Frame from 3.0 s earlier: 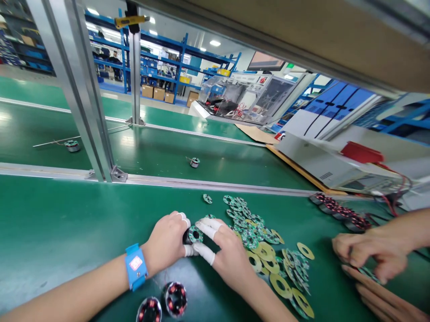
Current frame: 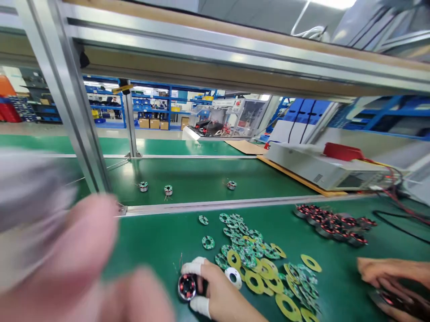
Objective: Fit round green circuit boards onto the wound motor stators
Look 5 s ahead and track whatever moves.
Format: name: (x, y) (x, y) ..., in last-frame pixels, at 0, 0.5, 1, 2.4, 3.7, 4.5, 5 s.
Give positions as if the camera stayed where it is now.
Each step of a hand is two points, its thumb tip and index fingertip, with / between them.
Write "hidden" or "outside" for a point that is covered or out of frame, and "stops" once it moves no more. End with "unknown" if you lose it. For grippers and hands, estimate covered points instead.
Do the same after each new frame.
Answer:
wound motor stator: (187, 286) (183, 282) (183, 268) (183, 268) (182, 267) (184, 270) (185, 271)
round green circuit board: (208, 242) (208, 242) (208, 242) (202, 242) (200, 250) hidden hidden
right hand: (197, 305)/(182, 281) (193, 308)/(181, 280) (193, 294)/(181, 253) (202, 246)/(200, 238) (196, 261)/(195, 249) (186, 261)/(187, 263) (191, 260)/(189, 263)

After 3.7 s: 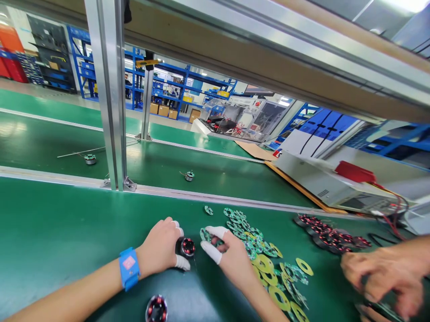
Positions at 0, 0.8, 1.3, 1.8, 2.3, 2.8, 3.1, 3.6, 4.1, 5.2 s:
wound motor stator: (187, 247) (189, 250) (189, 251) (188, 251) (187, 250) (185, 252) (185, 251) (187, 253) (186, 255) (194, 256)
round green circuit board: (206, 235) hidden hidden (204, 245) (195, 247) (190, 249) (190, 248) (190, 252) (189, 253) (194, 251)
left hand: (187, 269)/(180, 244) (184, 239)/(184, 248) (186, 238)/(185, 246) (192, 274)/(183, 250) (191, 269)/(181, 251) (191, 266)/(180, 252) (190, 265)/(181, 253) (188, 264)/(182, 252) (198, 269)/(193, 258) (187, 267)/(191, 269)
right hand: (202, 244)/(200, 234) (192, 242)/(192, 245) (197, 242)/(194, 245) (206, 255)/(205, 238) (197, 255)/(193, 242) (193, 258)/(190, 245) (191, 257)/(185, 242) (193, 261)/(187, 244) (197, 247)/(195, 253) (199, 262)/(194, 241)

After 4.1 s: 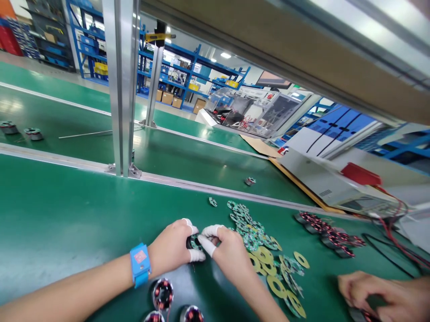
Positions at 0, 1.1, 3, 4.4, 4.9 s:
wound motor stator: (193, 244) (202, 246) (73, 136) stops
round green circuit board: (196, 242) (202, 241) (72, 132) stops
wound motor stator: (191, 315) (191, 315) (192, 236) (193, 235) (197, 236)
round green circuit board: (212, 201) (212, 201) (212, 201) (205, 217) (206, 232)
left hand: (203, 257)/(198, 247) (192, 255)/(196, 257) (175, 245)/(196, 223) (199, 222)/(196, 229) (201, 228)/(197, 237)
right hand: (202, 237)/(200, 242) (205, 251)/(199, 231) (192, 247)/(187, 226) (203, 215)/(199, 213) (207, 240)/(206, 220)

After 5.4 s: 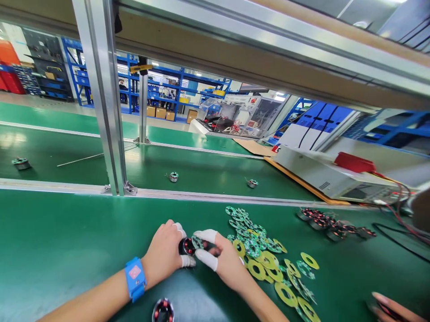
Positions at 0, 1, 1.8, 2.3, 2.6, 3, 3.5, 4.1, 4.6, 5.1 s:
wound motor stator: (186, 247) (186, 248) (187, 248) (190, 249) (194, 248) (193, 247) (189, 249) (158, 176) (98, 174) (98, 174)
round green circuit board: (198, 242) (191, 245) (192, 245) (191, 246) (195, 244) (194, 243) (190, 245) (158, 172) (97, 170) (97, 170)
wound motor stator: (163, 311) (163, 311) (163, 311) (163, 311) (163, 311) (163, 311) (163, 311) (192, 268) (186, 250) (189, 251)
left hand: (194, 260)/(184, 248) (191, 251)/(184, 249) (194, 253)/(184, 249) (190, 261)/(188, 241) (186, 259)/(190, 261) (191, 268)/(193, 265) (186, 233)/(186, 231) (163, 175)/(158, 170) (188, 266)/(200, 240) (187, 257)/(196, 256)
right hand: (196, 251)/(191, 239) (191, 249)/(188, 234) (194, 253)/(185, 243) (197, 254)/(191, 231) (195, 256)/(189, 236) (201, 257)/(191, 233) outside/(176, 309) (186, 295)/(183, 261) (195, 262)/(183, 250) (189, 296)/(175, 284)

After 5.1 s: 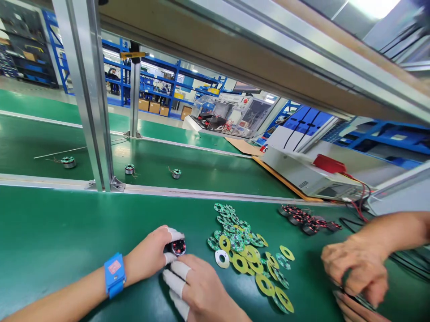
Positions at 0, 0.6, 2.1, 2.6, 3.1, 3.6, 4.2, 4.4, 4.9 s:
round green circuit board: (213, 242) (218, 239) (201, 231) (187, 238) (180, 243) stops
round green circuit board: hidden (212, 234) (191, 226) stops
left hand: (174, 253)/(182, 252) (165, 251)/(184, 233) (188, 259)/(175, 234) (185, 266)/(171, 245) (184, 255)/(171, 247) stops
right hand: (173, 292)/(161, 280) (211, 242)/(207, 226) (197, 239)/(199, 227) (183, 249)/(183, 235) (183, 252)/(179, 238) (178, 250)/(178, 237) (178, 250)/(178, 236) (177, 252)/(176, 238) (177, 251)/(176, 240)

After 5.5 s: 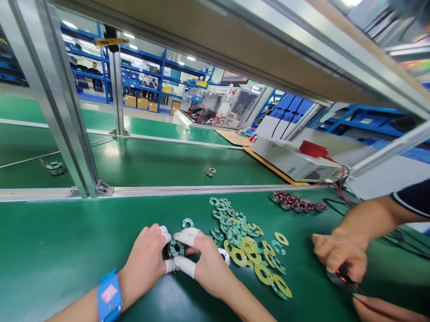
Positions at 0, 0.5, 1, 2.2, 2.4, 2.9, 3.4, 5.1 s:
left hand: (176, 254)/(168, 252) (177, 254)/(169, 253) (177, 255)/(169, 250) (186, 252)/(180, 249) (185, 256)/(180, 248) (174, 261)/(174, 243) (177, 257)/(167, 256) (160, 248)/(173, 227)
right hand: (177, 262)/(169, 242) (178, 263)/(173, 253) (176, 262)/(170, 246) (183, 242)/(182, 251) (183, 243)/(180, 250) (179, 263)/(175, 235) (176, 259)/(174, 245) (195, 277)/(191, 280)

